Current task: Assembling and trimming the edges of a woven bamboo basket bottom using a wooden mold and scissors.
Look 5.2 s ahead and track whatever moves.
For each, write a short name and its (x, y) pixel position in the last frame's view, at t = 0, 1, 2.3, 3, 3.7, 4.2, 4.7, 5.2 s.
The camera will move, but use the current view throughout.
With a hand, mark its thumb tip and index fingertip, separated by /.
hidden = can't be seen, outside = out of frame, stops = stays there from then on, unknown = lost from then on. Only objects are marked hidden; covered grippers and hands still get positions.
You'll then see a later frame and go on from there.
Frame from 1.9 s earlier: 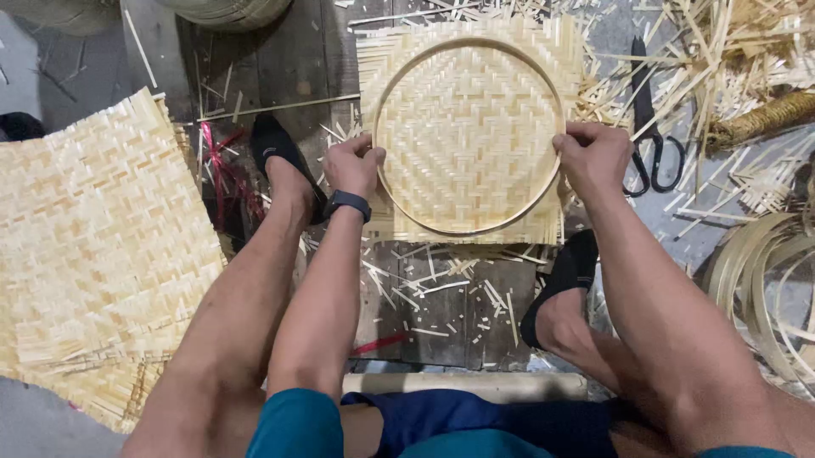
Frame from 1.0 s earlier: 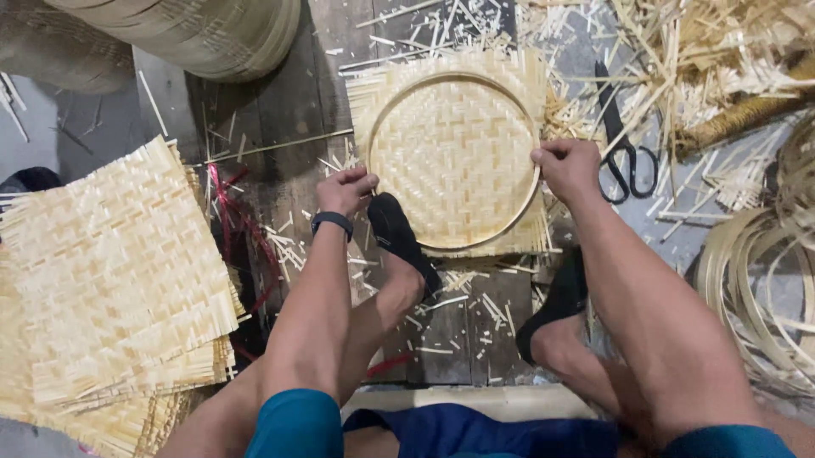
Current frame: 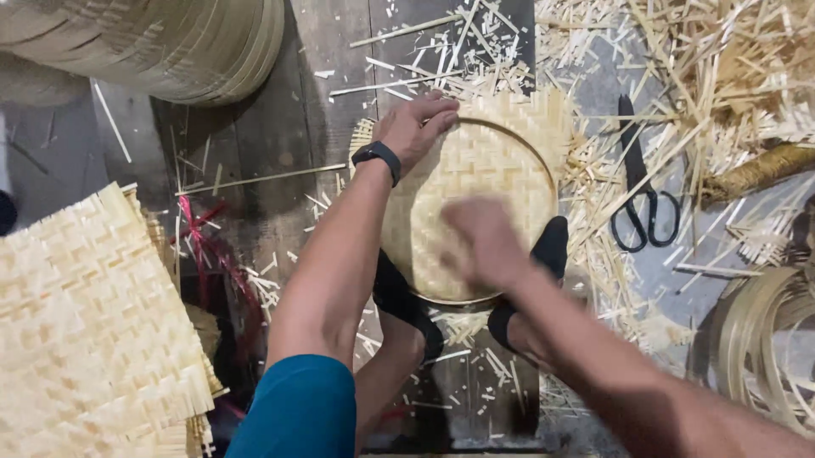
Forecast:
woven bamboo mat: (469, 197) (461, 208) (451, 193) (471, 255) (448, 254) (479, 232) (485, 233) (475, 230)
bamboo hoop: (467, 210) (461, 211) (450, 204) (467, 259) (455, 255) (475, 239) (471, 233) (472, 232)
round wooden mold: hidden hidden hidden (464, 259) (456, 257) (473, 242) (469, 233) (470, 230)
black scissors: (639, 184) (639, 184) (639, 184) (639, 184) (639, 184) (629, 246) (578, 225) (599, 204)
left hand: (451, 117)/(450, 106) (414, 122)/(395, 130) (349, 190)/(371, 187) (402, 176)/(366, 138) (466, 198)/(452, 155) (537, 217)/(467, 173) (543, 248)/(493, 186) (509, 257)/(503, 192)
right hand: (442, 252)/(440, 215) (518, 120)/(523, 146) (548, 171)/(519, 181) (538, 229)/(552, 207) (552, 201)/(559, 190) (606, 276)/(611, 264) (578, 255)/(607, 249) (614, 229)/(630, 233)

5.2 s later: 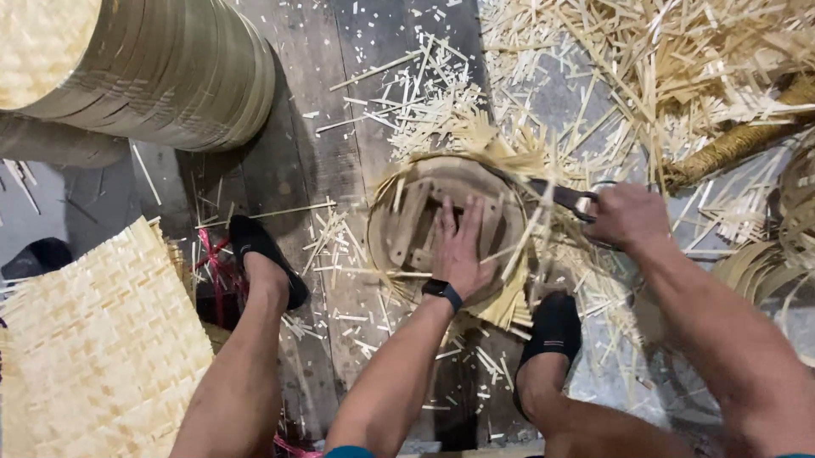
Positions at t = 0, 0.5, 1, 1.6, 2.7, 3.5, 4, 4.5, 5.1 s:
woven bamboo mat: (452, 232) (446, 235) (433, 233) (432, 233) (437, 237) (436, 230) (440, 230) (440, 232) hidden
black scissors: (568, 198) (578, 187) (552, 201) (556, 191) (515, 182) (554, 190) (554, 191) (550, 191) (518, 187)
left hand: (487, 254)/(469, 194) (467, 286)/(490, 224) (455, 297)/(486, 236) (484, 257)/(453, 214) (498, 225)/(427, 198) (466, 280)/(464, 215) (493, 247)/(431, 210) (484, 263)/(447, 215) (474, 290)/(461, 232)
right hand: (588, 221)/(605, 224) (589, 223)/(610, 210) (563, 230)/(587, 223) (566, 215)/(597, 212) (529, 203)/(562, 188) (574, 216)/(596, 199) (574, 214)/(597, 198) (555, 214)/(579, 190) (545, 208)/(568, 198)

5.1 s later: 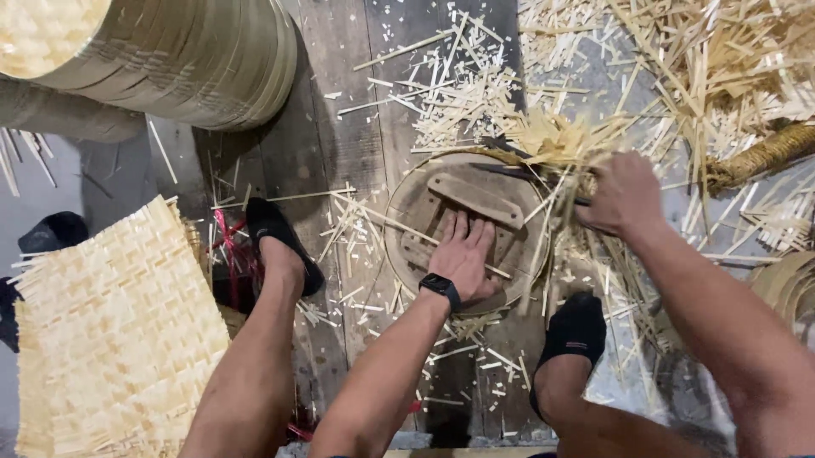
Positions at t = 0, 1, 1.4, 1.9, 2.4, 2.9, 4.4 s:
bamboo hoop: (469, 233) (461, 240) (461, 240) (461, 251) (463, 245) (466, 232) (469, 208)
round wooden mold: (467, 233) (461, 240) (461, 240) (464, 253) (462, 245) (466, 231) (470, 206)
black scissors: (550, 178) (654, 153) (627, 188) (631, 195) stops
left hand: (496, 284)/(485, 223) (467, 268)/(476, 250) (487, 112)/(478, 87) (498, 177)/(484, 176) (394, 206)/(389, 208) (379, 256)/(380, 259) (392, 303)/(401, 306)
right hand: (576, 201)/(603, 191) (645, 196)/(679, 199) (610, 254)/(667, 208) (531, 240)/(536, 244) (532, 276)/(536, 274) (530, 276)/(534, 274) (541, 242)/(547, 244)

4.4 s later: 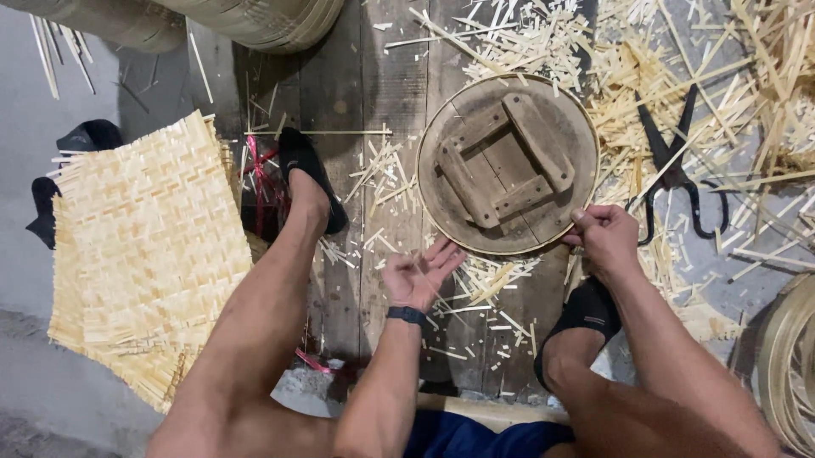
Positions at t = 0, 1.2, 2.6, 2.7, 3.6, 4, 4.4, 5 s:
woven bamboo mat: hidden (565, 133) (528, 157) (531, 144) outside outside outside outside
bamboo hoop: (507, 165) (559, 138) (529, 157) (531, 144) outside outside outside outside
round wooden mold: (507, 164) (558, 147) hidden hidden (518, 177) stops
left hand: (409, 254)/(418, 259) (486, 202)/(462, 170) (571, 264)/(581, 224) (559, 256)/(571, 225) outside outside outside outside
right hand: (576, 213)/(582, 217) (575, 139)/(546, 130) (600, 239)/(597, 255) (652, 234)/(642, 248) (574, 275)/(576, 265) stops

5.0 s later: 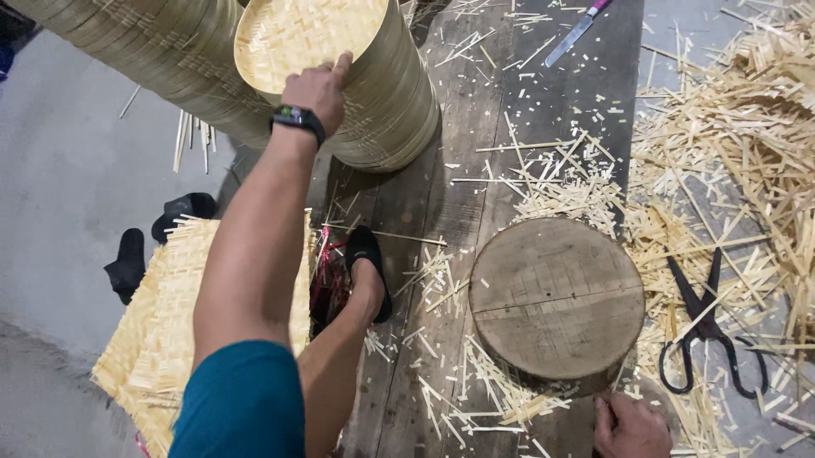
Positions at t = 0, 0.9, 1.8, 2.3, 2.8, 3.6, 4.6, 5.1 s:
woven bamboo mat: (312, 31) (304, 69) stops
bamboo hoop: (312, 31) (309, 50) stops
woven bamboo mat: (216, 312) (361, 258) (565, 295) (593, 297) (555, 290) stops
bamboo hoop: hidden hidden hidden hidden hidden outside (607, 248) (579, 239)
left hand: (321, 91)/(344, 52) (385, 339)/(403, 292) (480, 288)/(470, 288) (547, 351)/(545, 352) (476, 288)/(467, 283) (460, 264)/(416, 237) (454, 231)/(469, 247) (444, 228)/(459, 240)
right hand: (599, 404)/(605, 397) (638, 377)/(636, 373) (557, 346)/(567, 311) (549, 347)/(556, 305) (616, 352)/(637, 319) outside outside/(747, 248) (772, 283)/(710, 323)

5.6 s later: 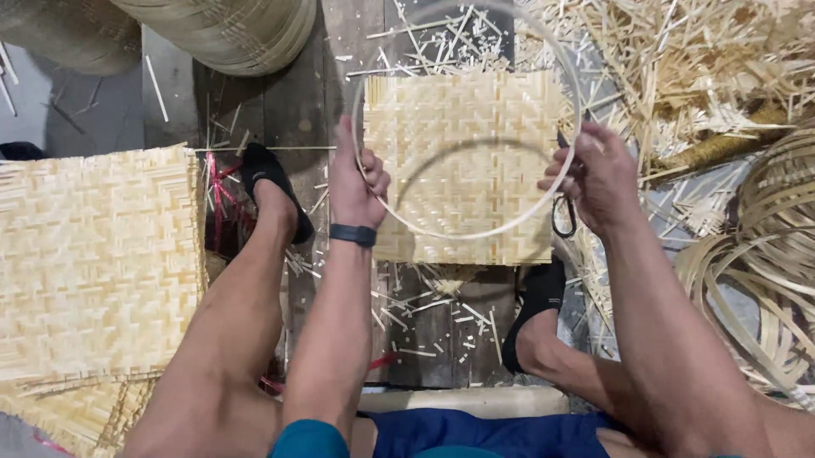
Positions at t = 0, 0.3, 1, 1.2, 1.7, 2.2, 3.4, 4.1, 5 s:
woven bamboo mat: (461, 168) (461, 168) (461, 168) (461, 168) (461, 168) (456, 176) (455, 196) (450, 198) (445, 177)
bamboo hoop: (466, 117) (457, 172) (455, 178) (457, 180) (457, 187) (461, 188) (455, 204) (450, 207) (445, 179)
left hand: (338, 131)/(357, 119) (374, 179)/(368, 177) (375, 181)/(369, 179) (377, 182)/(371, 179) (376, 184)/(370, 181) (444, 116)/(440, 94) (457, 106)/(438, 125) (400, 115)/(395, 144) (349, 179)/(349, 194)
right hand: (585, 134)/(578, 131) (538, 165)/(543, 154) (534, 170)/(541, 166) (533, 170)/(542, 165) (535, 179)/(540, 177) (420, 261)/(424, 204) (503, 119)/(510, 140) (498, 116)/(500, 144) (596, 184)/(603, 194)

